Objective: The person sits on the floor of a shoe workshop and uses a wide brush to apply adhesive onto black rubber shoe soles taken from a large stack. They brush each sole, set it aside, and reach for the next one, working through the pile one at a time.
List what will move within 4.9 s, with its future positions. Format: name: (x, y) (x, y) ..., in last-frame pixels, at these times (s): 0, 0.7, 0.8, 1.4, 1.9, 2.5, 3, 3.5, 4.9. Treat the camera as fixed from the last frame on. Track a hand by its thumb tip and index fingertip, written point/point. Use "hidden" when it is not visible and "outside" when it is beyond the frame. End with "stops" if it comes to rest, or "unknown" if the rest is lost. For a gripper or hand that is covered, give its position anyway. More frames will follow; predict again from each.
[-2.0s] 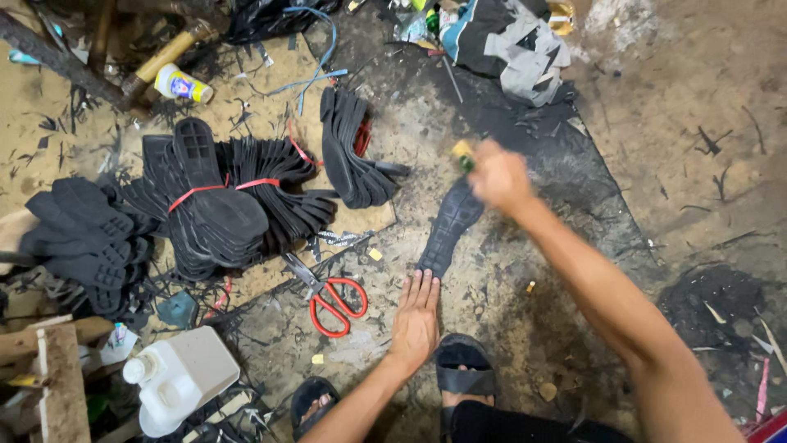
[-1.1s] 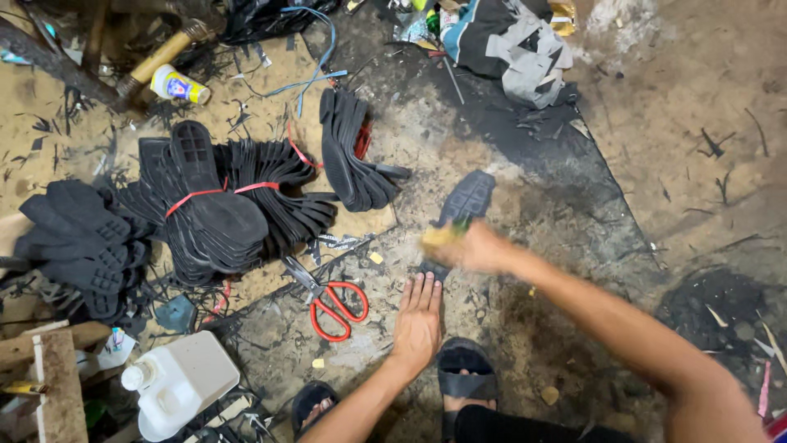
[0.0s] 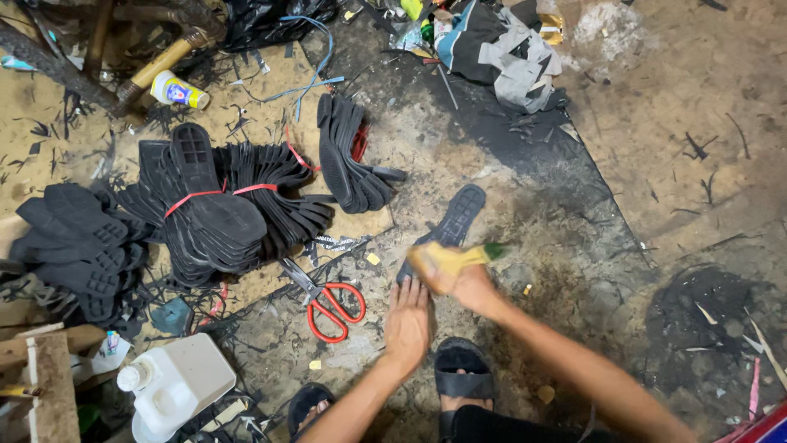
wide yellow brush with green tip: (450, 260) (464, 199) (425, 264) (512, 167) (566, 224) (582, 219) (586, 217) (524, 226) (443, 221)
black rubber shoe sole: (446, 234) (442, 241) (448, 232) (444, 233) (369, 185) (406, 216) (178, 276) (442, 257) (437, 226)
left hand: (422, 308)/(419, 275) (425, 310)/(423, 282) (425, 311)/(423, 283) (427, 296)/(422, 277) (342, 188)/(334, 179) (420, 250)/(428, 233) (317, 255)/(301, 234) (415, 277)/(412, 261) (421, 304)/(419, 276)
right hand: (450, 249)/(452, 231) (459, 210)/(458, 208) (443, 238)/(441, 234) (492, 190)/(501, 191) (542, 220)/(555, 210) (551, 206)/(569, 191) (561, 207)/(579, 194) (493, 229)/(506, 212) (445, 227)/(453, 223)

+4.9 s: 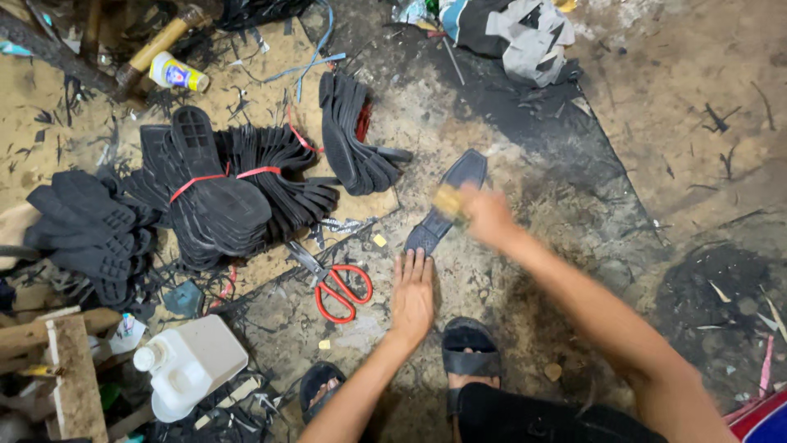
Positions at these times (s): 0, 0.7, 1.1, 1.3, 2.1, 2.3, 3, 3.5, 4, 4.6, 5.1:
wide yellow brush with green tip: (450, 202) (461, 163) (480, 145) (493, 126) (433, 225) (504, 128) (471, 150) (505, 163) (528, 193) (523, 235) (504, 253)
black rubber shoe sole: (444, 207) (442, 213) (447, 206) (450, 204) (451, 201) (450, 205) (443, 211) (442, 222) (59, 150) (66, 232) (66, 232)
left hand: (428, 285)/(426, 257) (431, 285)/(429, 263) (430, 289)/(428, 264) (431, 287)/(430, 263) (420, 289)/(416, 255) (420, 286)/(416, 251) (427, 259)/(422, 230) (411, 243)/(415, 238) (74, 259)/(98, 227) (346, 107)/(331, 96) (346, 91)/(312, 84)
right hand: (452, 208)/(459, 203) (462, 183)/(453, 169) (462, 168)/(475, 166) (482, 140)/(498, 129) (439, 206)/(443, 204) (481, 153)/(493, 147) (459, 143)/(468, 136) (481, 178)/(488, 167) (493, 198)/(498, 195) (493, 241)/(498, 247) (480, 258)/(485, 263)

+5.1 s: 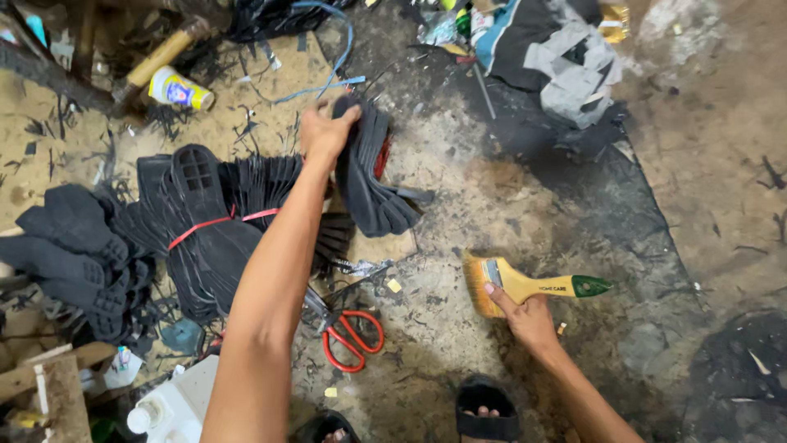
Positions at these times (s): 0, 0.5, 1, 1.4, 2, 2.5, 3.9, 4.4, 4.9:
wide yellow brush with green tip: (519, 285) (553, 283) (453, 239) (453, 219) (537, 214) (456, 259) (508, 171) (469, 202) (483, 198)
black rubber shoe sole: (353, 160) (491, 186) (454, 239) (455, 239) (461, 240) (470, 225) (456, 237) (449, 243) (440, 251)
left hand: (361, 107)/(324, 97) (463, 246)/(434, 196) (427, 322)/(427, 289) (415, 317)/(427, 286) (436, 301)/(432, 263) (434, 308)/(440, 278) (424, 309)/(430, 282) (423, 319)/(425, 289) (416, 348)/(430, 317)
right hand: (493, 291)/(498, 294) (521, 278)/(531, 274) (457, 239)/(465, 231) (457, 231)/(464, 221) (525, 235)/(547, 235) (457, 250)/(461, 235) (482, 197)/(488, 205) (472, 214)/(479, 201) (471, 217)/(481, 205)

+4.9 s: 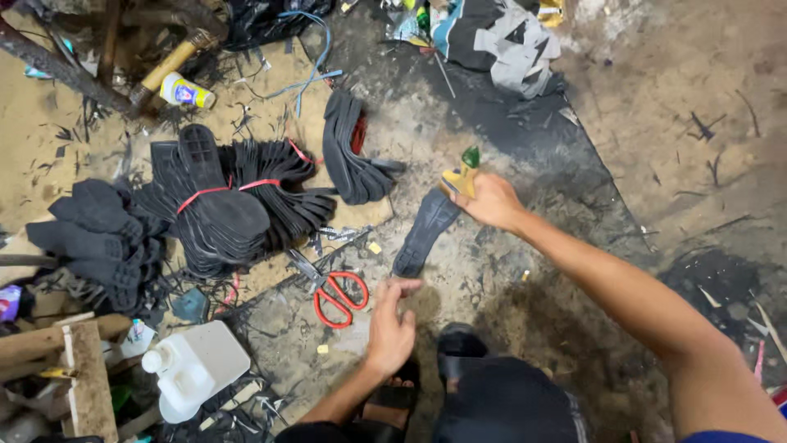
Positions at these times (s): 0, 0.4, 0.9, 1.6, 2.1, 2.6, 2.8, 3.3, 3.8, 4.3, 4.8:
wide yellow brush with green tip: (461, 180) (431, 241) (478, 186) (481, 172) (569, 233) (480, 224) (439, 217) (464, 140) (497, 156) (550, 206) (566, 198)
black rubber shoe sole: (425, 231) (441, 225) (445, 239) (444, 227) (461, 227) (430, 222) (430, 225) (430, 223) (433, 220) (405, 186) (321, 216)
left hand: (405, 314)/(415, 283) (422, 308)/(419, 302) (421, 315)/(423, 304) (418, 300)/(422, 289) (475, 193)/(462, 179) (423, 286)/(417, 254) (416, 305)/(421, 276) (415, 306)/(420, 277) (423, 283)/(417, 260) (371, 189)/(381, 182) (381, 246)/(379, 223)
right hand: (451, 197)/(461, 187) (432, 236)/(440, 218) (467, 216)/(474, 202) (471, 186)/(482, 178) (537, 226)/(544, 227) (460, 230)/(465, 219) (438, 220)/(441, 202) (444, 172)/(449, 162) (468, 157)/(478, 156) (522, 194)/(531, 186) (541, 188)/(552, 176)

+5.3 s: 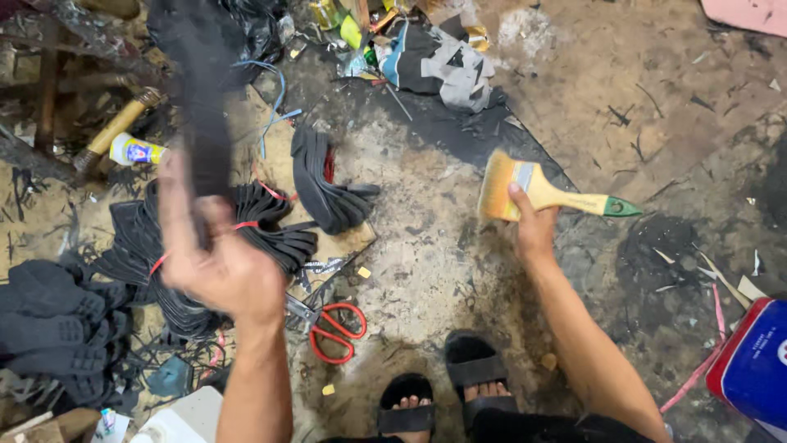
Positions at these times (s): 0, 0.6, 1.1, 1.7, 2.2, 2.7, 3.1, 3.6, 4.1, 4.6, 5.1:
wide yellow brush with green tip: (541, 192) (528, 192) (416, 187) (473, 202) (413, 261) (434, 164) (441, 179) (426, 177) (463, 172) (506, 222) (501, 215)
black rubber shoe sole: (203, 123) (409, 240) (399, 264) (413, 216) (416, 234) (417, 237) (419, 237) (419, 243) (418, 235) (412, 226) outside
left hand: (232, 212)/(204, 188) (392, 283)/(392, 264) (387, 309)/(387, 293) (417, 265)/(405, 234) (414, 327)/(408, 299) (416, 325)/(411, 298) (418, 325)/(412, 300) (417, 329)/(413, 300) (423, 314)/(416, 294) (396, 262)/(392, 248) (56, 336)/(14, 341)
right hand: (515, 185)/(524, 173) (498, 192)/(511, 180) (404, 210)/(410, 198) (449, 198)/(452, 196) (409, 255)/(405, 243) (424, 199)/(426, 193) (432, 212)/(428, 198) (417, 177)/(420, 171) (445, 197)/(452, 192) (476, 227)/(483, 217) (474, 221)/(478, 208)

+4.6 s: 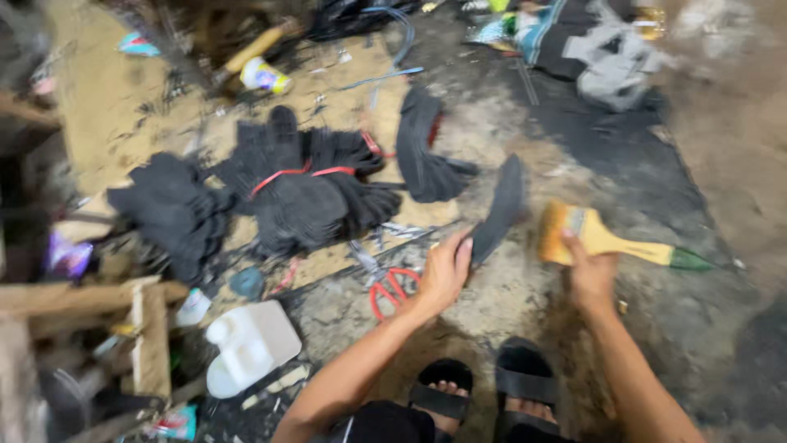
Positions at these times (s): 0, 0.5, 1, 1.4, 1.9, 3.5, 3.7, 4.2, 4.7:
wide yellow brush with green tip: (600, 240) (597, 231) (582, 266) (587, 292) (591, 256) (553, 190) (484, 259) (500, 229) (544, 174)
black rubber shoe sole: (498, 215) (125, 166) (190, 195) stops
black rubber shoe sole: hidden hidden (412, 146) (407, 143) (500, 233) (493, 236) (496, 230) (492, 234) (490, 237)
left hand: (468, 245)/(468, 230) (177, 219)/(148, 213) (420, 102)/(405, 96) (434, 98)/(406, 82) (485, 279)/(473, 252) (457, 314)/(465, 283) stops
right hand: (563, 235)/(574, 227) (564, 229)/(572, 216) (549, 264)/(557, 263) (554, 286)/(557, 288) (558, 256)/(568, 253) (525, 207)/(516, 203) (492, 240)/(498, 236) (502, 234)/(508, 226) (524, 200)/(531, 195)

